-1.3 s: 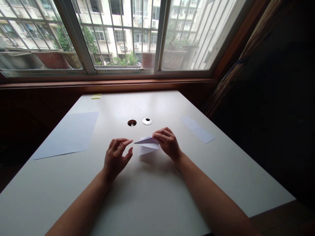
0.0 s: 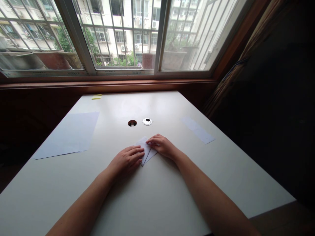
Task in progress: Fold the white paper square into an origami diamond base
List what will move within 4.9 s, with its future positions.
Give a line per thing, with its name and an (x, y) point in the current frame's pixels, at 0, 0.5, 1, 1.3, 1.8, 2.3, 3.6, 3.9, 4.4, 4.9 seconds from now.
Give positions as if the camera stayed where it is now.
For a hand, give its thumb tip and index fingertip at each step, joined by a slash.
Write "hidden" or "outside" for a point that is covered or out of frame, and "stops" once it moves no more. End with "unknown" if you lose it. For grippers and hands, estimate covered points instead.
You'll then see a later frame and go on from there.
folded white origami paper: (146, 151) (146, 151) (145, 151) (145, 150) (145, 151) (144, 151) (143, 156) (143, 157) (144, 158) (145, 159)
left hand: (140, 160)/(147, 155) (142, 161)/(146, 150) (141, 161)/(147, 156) (141, 166)/(148, 165) (140, 170)/(147, 170) (137, 160)/(144, 154) (138, 161)/(137, 159) (136, 160)/(139, 158) (140, 167)/(144, 162) (141, 169)/(134, 169)
right hand: (150, 145)/(146, 143) (149, 148)/(146, 146) (147, 150)/(145, 146) (148, 148)/(146, 145) (149, 147)/(145, 145) (147, 155)/(144, 144) (150, 162)/(153, 158) (151, 161)/(148, 157) (152, 164)/(145, 153) (152, 165)/(145, 154)

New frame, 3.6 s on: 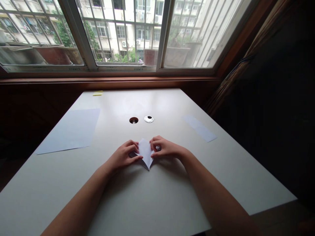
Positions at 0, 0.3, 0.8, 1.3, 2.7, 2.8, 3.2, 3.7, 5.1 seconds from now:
left hand: (140, 157)/(139, 155) (139, 156)/(141, 154) (143, 163)/(146, 158) (144, 165)/(137, 165) (149, 172)/(142, 164) (149, 173)/(142, 164) (147, 172)/(142, 164) (145, 167)/(139, 163) (149, 171)/(145, 168)
right hand: (152, 158)/(156, 154) (154, 158)/(150, 153) (154, 160)/(147, 150) (154, 161)/(147, 151) (155, 162)/(149, 151) (155, 162)/(149, 152) (154, 160)/(149, 153) (153, 166)/(150, 158) (153, 167)/(153, 159)

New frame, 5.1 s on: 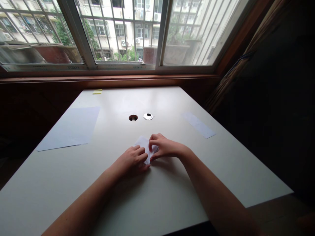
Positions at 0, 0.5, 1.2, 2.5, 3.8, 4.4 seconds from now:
left hand: (148, 165)/(145, 162) (141, 161)/(147, 155) (139, 154)/(141, 155) (138, 152)/(141, 153) (137, 150)/(140, 152) (137, 149)/(139, 151)
right hand: (152, 161)/(152, 153) (152, 159)/(152, 154) (151, 168)/(150, 161) (150, 161)/(149, 158) (152, 161)/(151, 159) (152, 161)/(150, 162)

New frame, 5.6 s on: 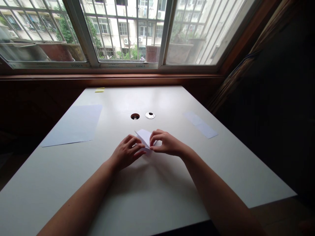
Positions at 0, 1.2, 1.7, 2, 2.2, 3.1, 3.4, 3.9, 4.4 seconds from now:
left hand: (144, 151)/(145, 147) (141, 146)/(143, 145) (144, 151)/(146, 146) (143, 149)/(146, 145) (142, 148)/(145, 147) (142, 149)/(146, 147) (141, 148)/(144, 148) (137, 144)/(140, 144) (136, 143)/(140, 143)
right hand: (152, 149)/(152, 148) (148, 148)/(149, 148) (147, 146)/(148, 146) (147, 145)/(148, 146) (147, 146)/(148, 146) (147, 145)/(148, 146) (149, 144)/(150, 144) (164, 132)/(165, 132) (164, 132)/(164, 131)

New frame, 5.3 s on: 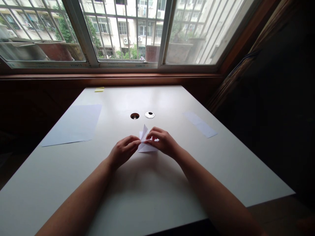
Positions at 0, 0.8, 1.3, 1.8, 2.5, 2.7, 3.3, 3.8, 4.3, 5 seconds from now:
folded white origami paper: (146, 140) (147, 140) (150, 131) (151, 131) (150, 133) (151, 135) (148, 140) (146, 138) stops
left hand: (138, 145)/(142, 144) (136, 143)/(140, 143) (134, 140)/(136, 138) (137, 146)/(141, 144) (134, 141)/(137, 141) (136, 144)/(138, 145) (141, 146)/(142, 137) (141, 147)/(142, 133) (139, 145)/(141, 142) (137, 143)/(139, 143)
right hand: (146, 142)/(148, 142) (153, 135)/(152, 135) (167, 122)/(168, 124) (167, 123)/(169, 113) (169, 126)/(166, 122) (168, 127)/(164, 123) (158, 132)/(156, 131) (151, 133)/(152, 125) (153, 131)/(153, 125) (149, 147)/(144, 137)

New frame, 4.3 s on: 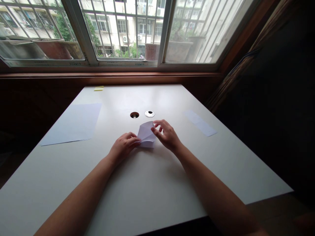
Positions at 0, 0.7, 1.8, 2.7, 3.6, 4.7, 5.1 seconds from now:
folded white origami paper: (146, 135) (145, 135) (148, 139) (143, 144) (138, 137) (136, 140) (135, 140)
left hand: (139, 143)/(141, 141) (137, 142)/(138, 142) (138, 146)/(140, 148) (131, 146)/(135, 146) (140, 146)/(139, 142) (131, 134)/(132, 135) (130, 133)/(125, 122)
right hand: (153, 129)/(153, 124) (149, 145)/(144, 136) (157, 134)/(157, 130) (154, 147)/(151, 139) (148, 141)/(148, 139) (146, 142)/(142, 135) (144, 145)/(138, 133)

